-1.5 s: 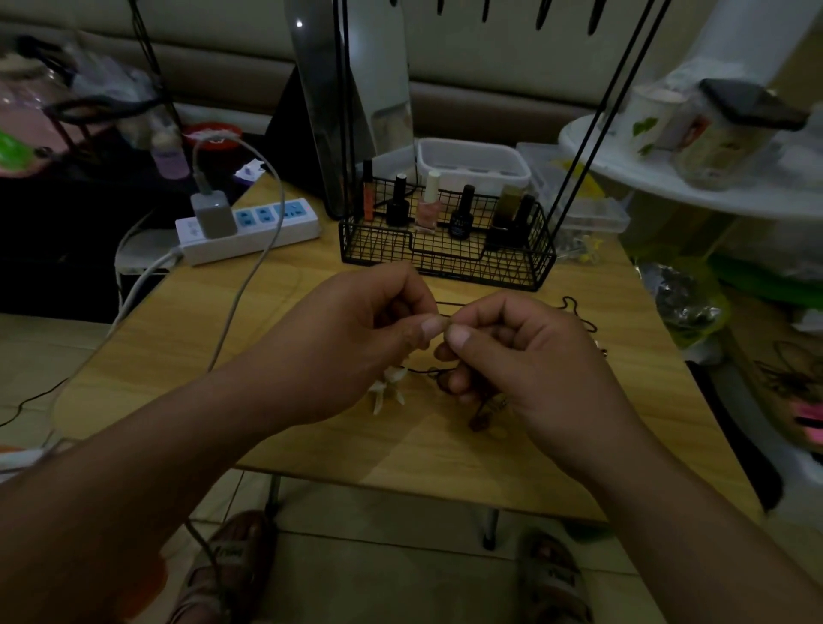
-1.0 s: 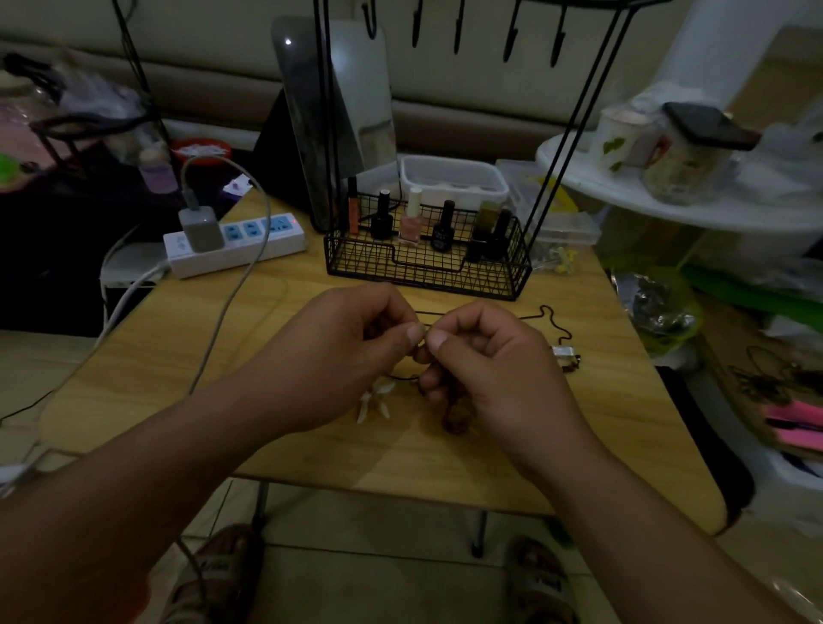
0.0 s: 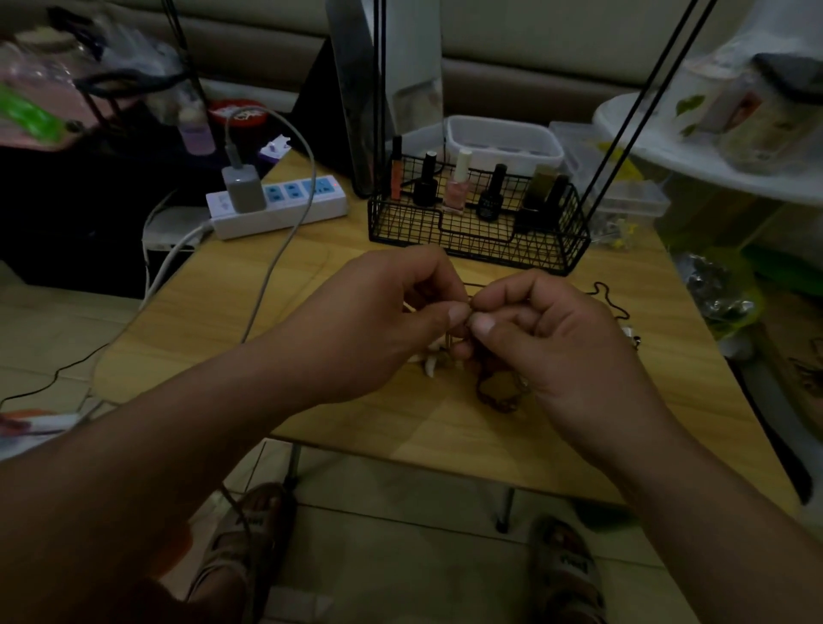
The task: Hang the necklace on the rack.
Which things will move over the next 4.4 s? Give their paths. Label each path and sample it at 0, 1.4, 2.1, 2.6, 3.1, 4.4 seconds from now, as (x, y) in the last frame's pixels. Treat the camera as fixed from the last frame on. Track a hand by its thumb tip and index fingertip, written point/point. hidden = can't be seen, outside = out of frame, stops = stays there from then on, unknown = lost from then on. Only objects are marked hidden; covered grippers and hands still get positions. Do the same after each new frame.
gold chain necklace with white starfish pendant: (453, 337) (464, 356) (470, 336) (466, 353) (469, 340) (485, 356)
left hand: (458, 313)/(459, 316) (465, 325)/(468, 337) (468, 297)/(467, 316) (468, 312)/(468, 328) (466, 306)/(472, 320) (483, 335)/(482, 332)
right hand: (479, 323)/(478, 312) (479, 333)/(477, 338) (494, 314)/(477, 316) (486, 340)/(481, 331) (486, 323)/(492, 304) (492, 328)/(497, 305)

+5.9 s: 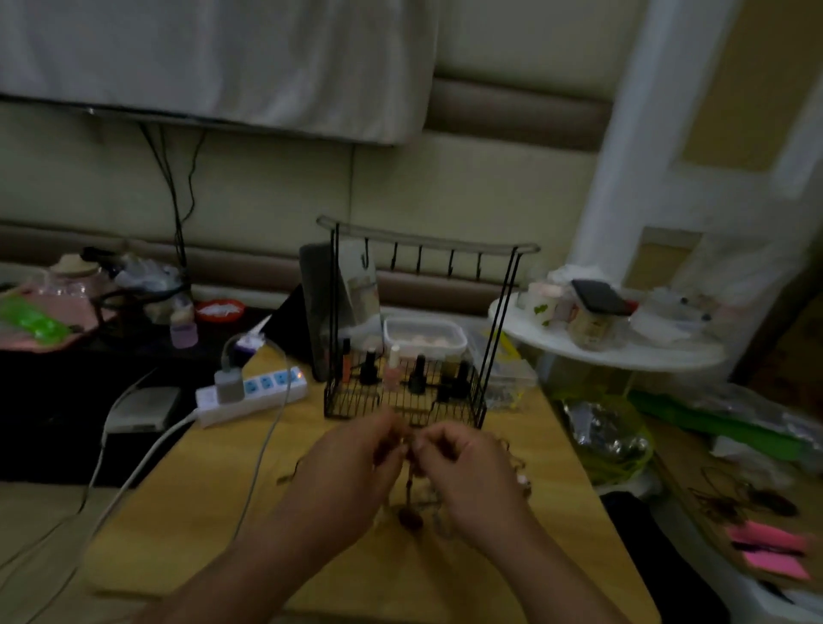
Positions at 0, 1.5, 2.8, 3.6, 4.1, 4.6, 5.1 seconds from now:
gold chain necklace with white starfish pendant: (409, 473) (433, 374) (424, 403) (394, 429) (397, 441) (383, 455) (394, 440)
left hand: (405, 448)/(413, 444) (425, 319)/(434, 337) (424, 351)/(423, 371) (393, 378)/(396, 393) (385, 402)/(386, 417) (370, 411)/(372, 422) (371, 418)/(374, 429)
right hand: (417, 436)/(409, 448) (456, 325)/(443, 324) (436, 359)/(427, 361) (411, 393)/(406, 398) (404, 407)/(397, 416) (393, 424)/(387, 430) (402, 428)/(396, 433)

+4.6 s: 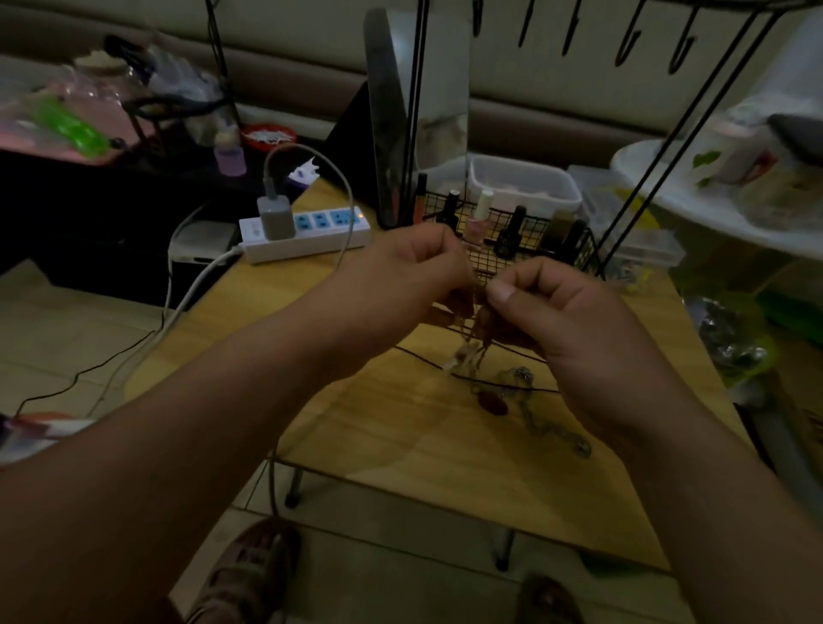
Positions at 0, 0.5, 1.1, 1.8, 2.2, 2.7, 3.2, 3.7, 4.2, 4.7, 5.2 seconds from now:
gold chain necklace with white starfish pendant: (476, 328) (494, 311) (458, 324) (453, 340) (453, 332) (451, 337) (463, 334) (452, 346) (453, 351) (452, 354) (457, 339)
left hand: (465, 266)/(465, 282) (465, 277)/(468, 291) (447, 308)/(443, 324) (452, 337)/(443, 353) (449, 327)/(444, 341) (450, 332)/(442, 347) (449, 336)/(443, 352) (448, 334)/(444, 347) (442, 338)/(427, 338) (437, 345)/(461, 327) (448, 301)/(461, 349)
right hand: (496, 288)/(486, 296) (505, 296)/(499, 302) (485, 301)/(476, 325) (474, 331)/(464, 342) (468, 319)/(456, 342) (461, 328)/(459, 337) (479, 321)/(466, 327) (465, 348)/(460, 350) (466, 348)/(460, 334) (465, 350)/(454, 336) (478, 331)/(470, 317)

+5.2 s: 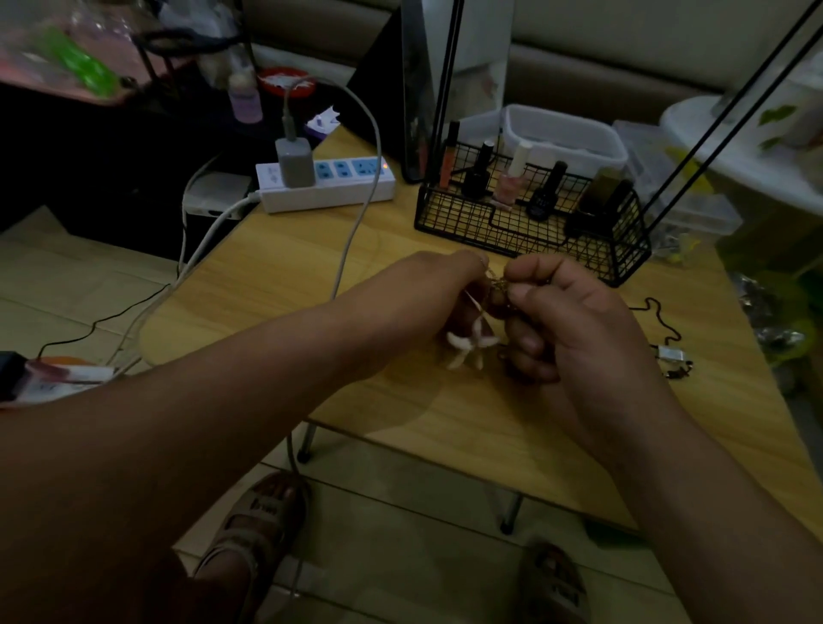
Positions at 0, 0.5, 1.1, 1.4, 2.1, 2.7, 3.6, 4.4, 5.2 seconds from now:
gold chain necklace with white starfish pendant: (489, 300) (487, 295) (472, 295) (475, 285) (473, 281) (484, 264) (480, 286) (492, 299) (498, 308)
left hand: (481, 259)/(492, 312) (471, 266)/(494, 310) (463, 261)/(484, 268) (462, 262)/(480, 279) (464, 238)/(493, 265) (479, 212)/(499, 276) (475, 250)/(488, 267) (480, 282)/(474, 294) (477, 283)/(481, 309)
right hand: (514, 293)/(506, 276) (516, 284)/(503, 269) (482, 293)/(479, 311) (493, 278)/(486, 288) (473, 296)/(481, 290) (511, 257)/(481, 287) (503, 272)/(494, 297) (504, 287)/(497, 307) (520, 284)/(521, 307)

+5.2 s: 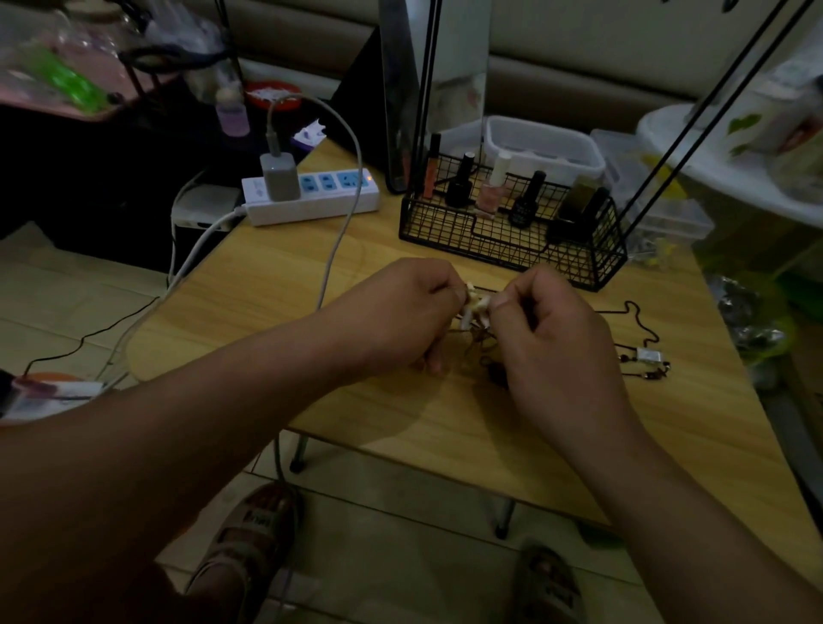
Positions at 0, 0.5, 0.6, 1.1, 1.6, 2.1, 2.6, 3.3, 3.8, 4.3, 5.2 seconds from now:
gold chain necklace with white starfish pendant: (477, 315) (481, 314) (482, 317) (483, 336) (475, 321) (505, 316) (506, 297) (510, 298) (518, 287) (509, 280) (516, 277)
left hand: (457, 292)/(462, 317) (455, 286)/(466, 300) (463, 292)/(475, 308) (468, 267)/(493, 287) (462, 240)/(462, 257) (472, 331)/(503, 317) (475, 301)/(475, 318) (464, 290)/(452, 306) (483, 244)/(481, 261) (479, 239)/(478, 252) (503, 284)/(497, 292)
right hand: (497, 292)/(498, 314) (503, 302)/(498, 313) (496, 301)/(480, 313) (509, 286)/(492, 296) (499, 316)/(492, 337) (577, 238)/(583, 255) (589, 255)/(581, 272) (616, 254)/(615, 305) (559, 331)/(525, 341) (539, 285)/(519, 294) (537, 282)/(514, 287)

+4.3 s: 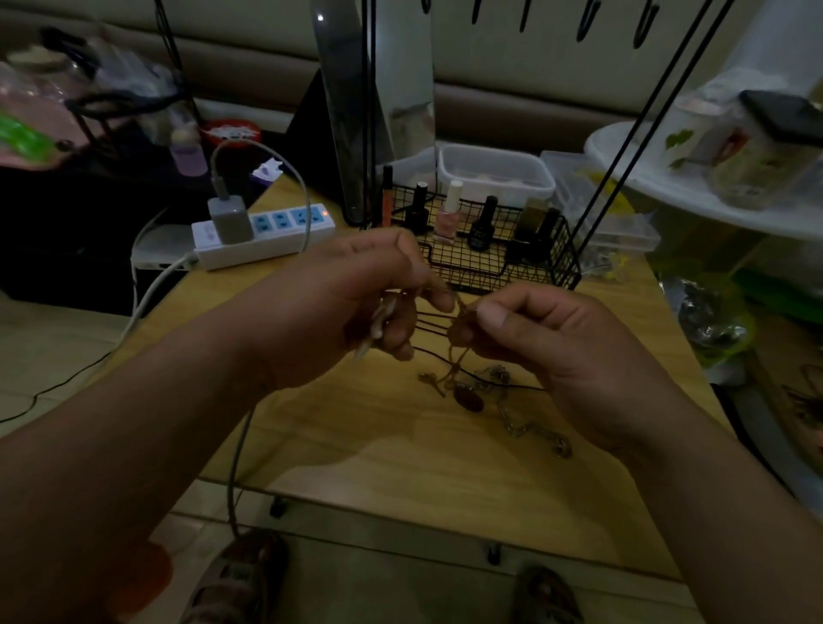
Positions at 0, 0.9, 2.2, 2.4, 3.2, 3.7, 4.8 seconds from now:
gold chain necklace with white starfish pendant: (457, 315) (462, 312) (463, 324) (458, 323) (443, 325) (436, 341) (438, 379)
left hand: (421, 277)/(420, 290) (447, 322)/(446, 328) (454, 331)/(452, 336) (447, 323)/(452, 329) (438, 328)/(434, 332) (430, 344)/(428, 348) (423, 354)/(425, 363)
right hand: (487, 316)/(470, 326) (481, 317)/(462, 322) (471, 332)/(473, 332) (465, 338)/(470, 339) (452, 327)/(451, 342) (453, 339)/(448, 351) (465, 353)/(471, 358)

